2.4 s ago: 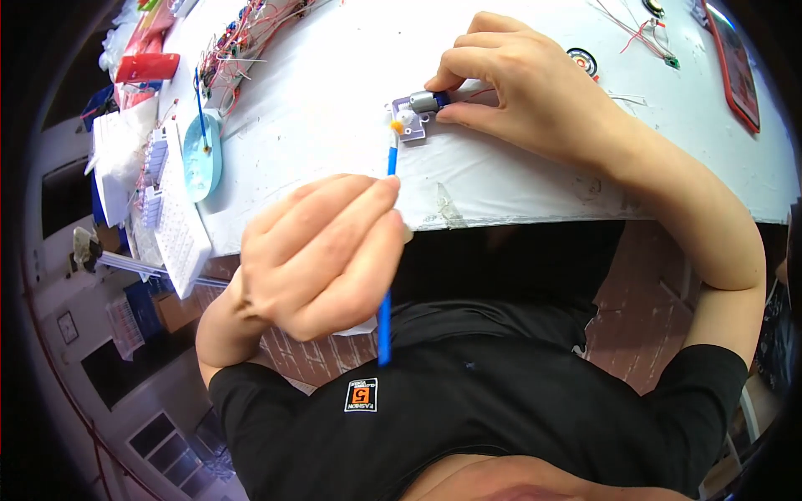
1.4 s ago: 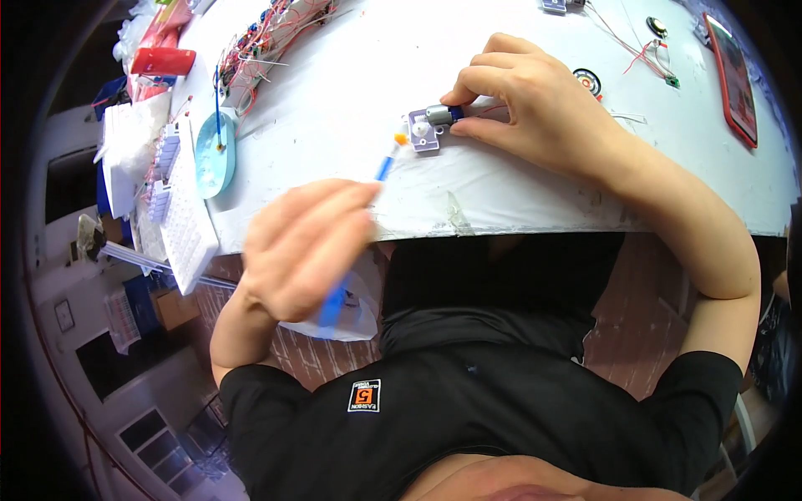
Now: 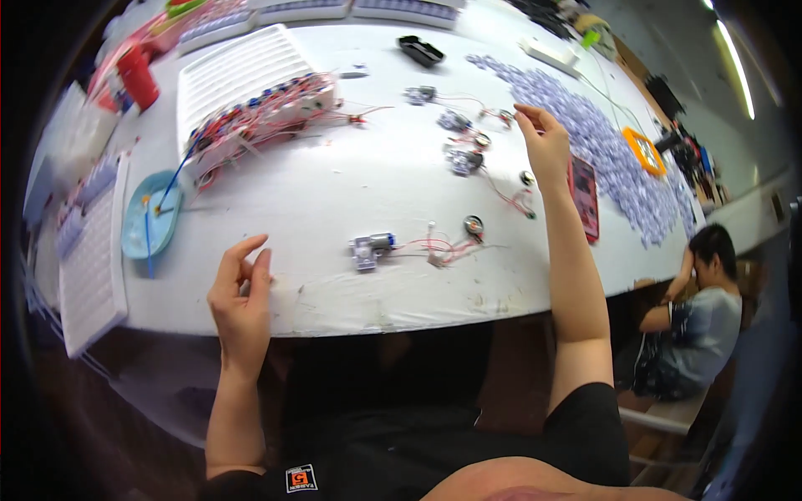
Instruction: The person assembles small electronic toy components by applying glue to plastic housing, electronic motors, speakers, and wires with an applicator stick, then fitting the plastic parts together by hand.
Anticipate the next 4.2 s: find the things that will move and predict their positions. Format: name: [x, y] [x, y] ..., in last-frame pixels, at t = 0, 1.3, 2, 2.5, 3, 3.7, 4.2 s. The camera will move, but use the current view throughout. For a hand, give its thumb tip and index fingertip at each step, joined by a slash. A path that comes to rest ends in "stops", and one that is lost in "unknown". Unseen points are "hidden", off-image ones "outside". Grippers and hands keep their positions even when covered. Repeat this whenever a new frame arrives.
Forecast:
lavender plastic housing cover: hidden [379, 227] [356, 214] [340, 238] [333, 232] [353, 239] [366, 242]
left hand: [261, 258]/[258, 238] [335, 272]/[349, 234] [344, 246]/[348, 202] [331, 265]/[332, 227] [324, 262]/[325, 225] [337, 272]/[351, 245] [342, 274]/[350, 248]
right hand: [517, 111]/[514, 106] [400, 254]/[349, 170] [384, 209]/[369, 198] [400, 202]/[393, 187] [400, 190]/[397, 184] [410, 177]/[401, 172] [407, 241]/[400, 233]

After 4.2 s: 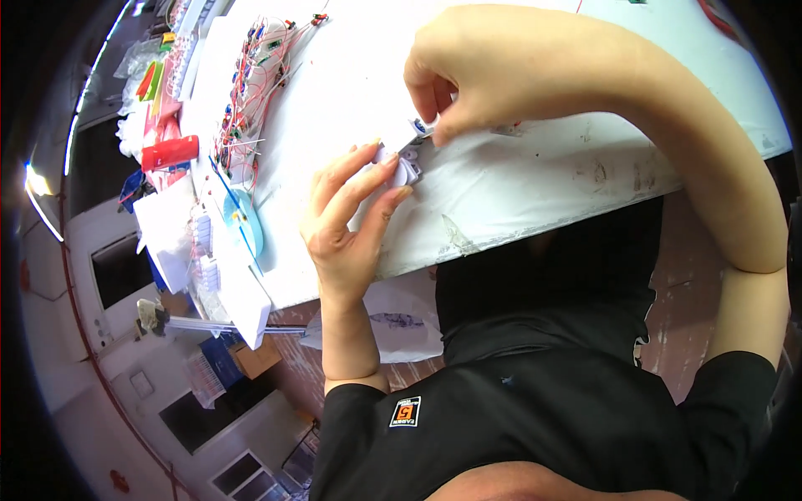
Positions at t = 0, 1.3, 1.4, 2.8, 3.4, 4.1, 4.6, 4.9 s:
motor gearbox with wires and speaker: [412, 153] [419, 162] [416, 163] [382, 130] [332, 258] [277, 365] [240, 365] [227, 335]
lavender plastic housing cover: [400, 147] [406, 146] [400, 149] [367, 124] [321, 250] [271, 365] [234, 356] [221, 344]
left hand: [403, 190]/[390, 161] [408, 190]/[406, 155] [410, 190]/[404, 155] [381, 158]/[347, 129] [333, 298]/[282, 280] [227, 325]/[209, 322] [269, 311]/[246, 303] [224, 370]/[198, 355]
right hand: [442, 121]/[436, 111] [432, 147]/[444, 133] [434, 154]/[440, 143] [405, 148]/[390, 119] [370, 256]/[359, 225] [301, 383]/[274, 365] [271, 380]/[234, 341] [237, 358]/[234, 336]

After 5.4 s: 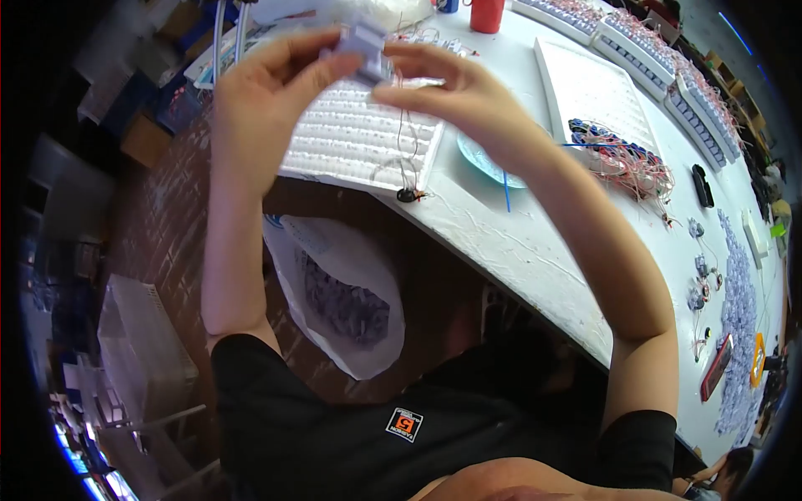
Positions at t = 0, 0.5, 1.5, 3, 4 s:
motor gearbox with wires and speaker: [366, 56] [367, 36] [369, 14] [375, 27] [381, 33]
lavender plastic housing cover: [362, 46] [360, 30] [357, 7] [362, 22] [365, 28]
left hand: [342, 64]/[340, 38] outside [349, 27]/[346, 10] [368, 30]/[357, 22] [371, 35]/[359, 27]
right hand: [376, 103]/[378, 62] [416, 89]/[425, 67] [398, 79]/[389, 65] [394, 67]/[396, 62] [390, 62]/[390, 58]

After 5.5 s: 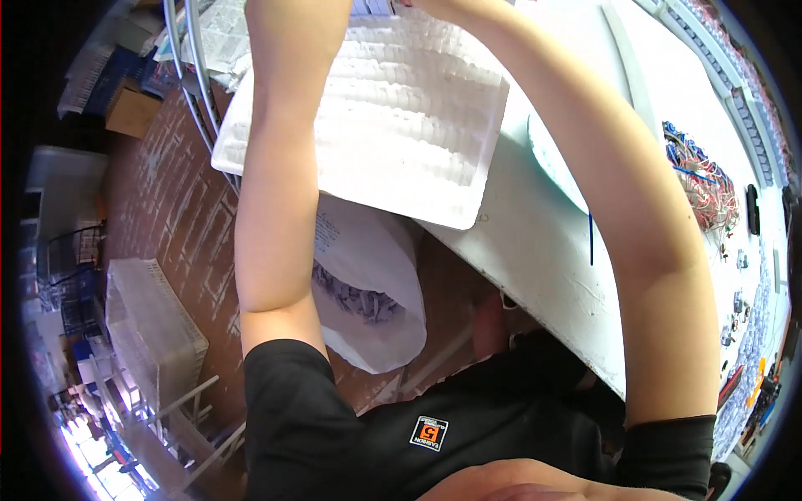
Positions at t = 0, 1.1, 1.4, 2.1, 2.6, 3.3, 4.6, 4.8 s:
motor gearbox with wires and speaker: hidden outside outside [394, 2] [576, 26] hidden hidden hidden
lavender plastic housing cover: hidden outside outside outside [578, 21] hidden hidden hidden
motor gearbox with wires and speaker: [728, 338] [728, 338] [728, 338] [728, 338] [728, 338] [728, 338] [660, 342] [659, 350]
left hand: outside outside outside outside [532, 141]/[526, 103] [669, 378]/[679, 380] [636, 396]/[659, 409] [602, 356]/[629, 356]
right hand: outside outside [528, 396]/[511, 388] [558, 423]/[536, 414] [545, 404]/[534, 395] [758, 304]/[768, 300] [651, 341]/[663, 325] [649, 351]/[663, 336]

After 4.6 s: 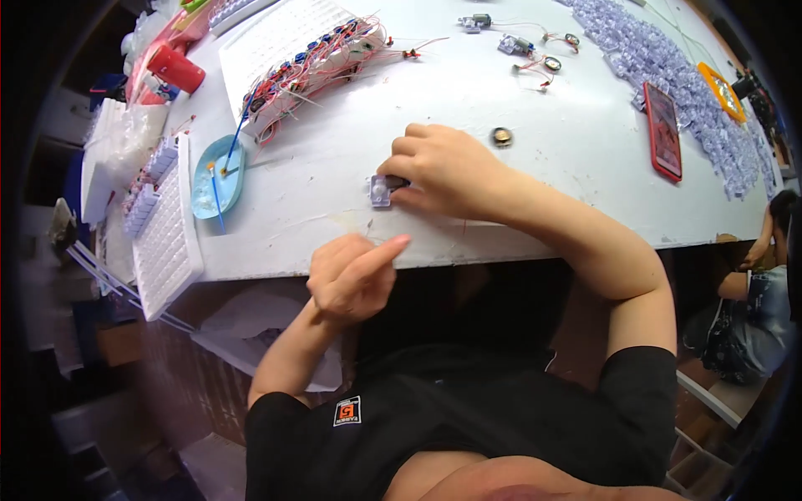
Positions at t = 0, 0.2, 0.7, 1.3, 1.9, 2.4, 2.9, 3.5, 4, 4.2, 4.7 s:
blue glue brush: [217, 197] [217, 197] [220, 199] [186, 168] [180, 180] [176, 184] [296, 226] [325, 218] [362, 251] [360, 253] [343, 252]
motor gearbox with wires and speaker: [386, 189] [378, 197] [367, 200] stops
left hand: [389, 253]/[412, 241] [282, 259]/[281, 243] [226, 220]/[225, 196] [178, 164]/[181, 162] [174, 176]/[175, 176] [161, 189]/[165, 180] [287, 232]/[277, 216] [332, 213]/[325, 205] [361, 252]/[363, 242] [359, 256]/[363, 243] [346, 247]/[351, 237]
right hand: [400, 193]/[390, 173] [399, 203]/[391, 180] [388, 201]/[379, 175] [384, 204]/[373, 180] [387, 203]/[376, 181] [392, 203]/[385, 175] [384, 198]/[379, 180] stops

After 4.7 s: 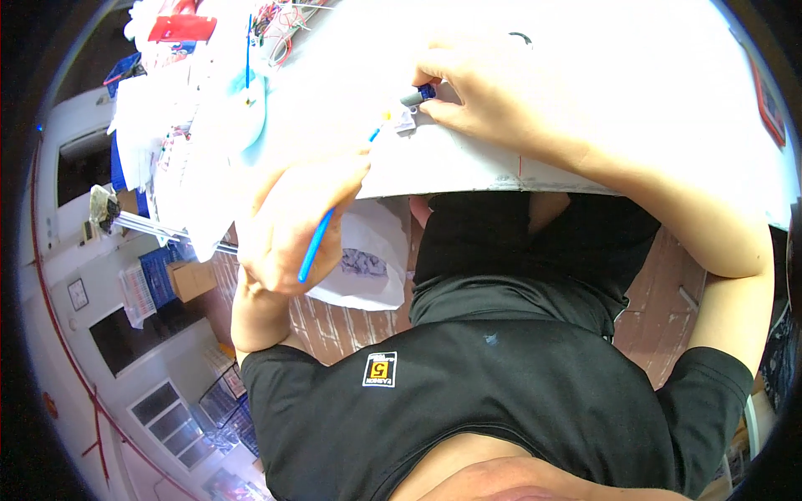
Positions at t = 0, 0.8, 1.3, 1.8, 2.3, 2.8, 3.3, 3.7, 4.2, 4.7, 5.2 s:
blue glue brush: [343, 188] [397, 194] [346, 181] [344, 163] [327, 158] [325, 164] [374, 175] [265, 167] [240, 139] [227, 151] [227, 151]
motor gearbox with wires and speaker: [407, 109] [412, 109] [411, 109] [411, 109] [411, 107] [410, 106] [410, 109] [409, 104] [513, 47] [490, 67] [474, 73]
left hand: [361, 177]/[364, 163] [388, 201]/[401, 183] [352, 174]/[354, 153] [353, 159]/[352, 139] [326, 158]/[314, 138] [335, 155]/[320, 145] [364, 174]/[375, 159] [249, 186]/[230, 153] [238, 155]/[238, 136] [312, 128]/[294, 107] [374, 108]/[361, 86]
right hand: [419, 105]/[412, 86] [420, 105]/[415, 86] [428, 103]/[426, 84] [429, 100]/[429, 83] [424, 104]/[423, 87] [423, 102]/[422, 85] [421, 106]/[420, 89] [423, 97]/[421, 84] [524, 39]/[519, 27] [512, 76]/[517, 46] unknown

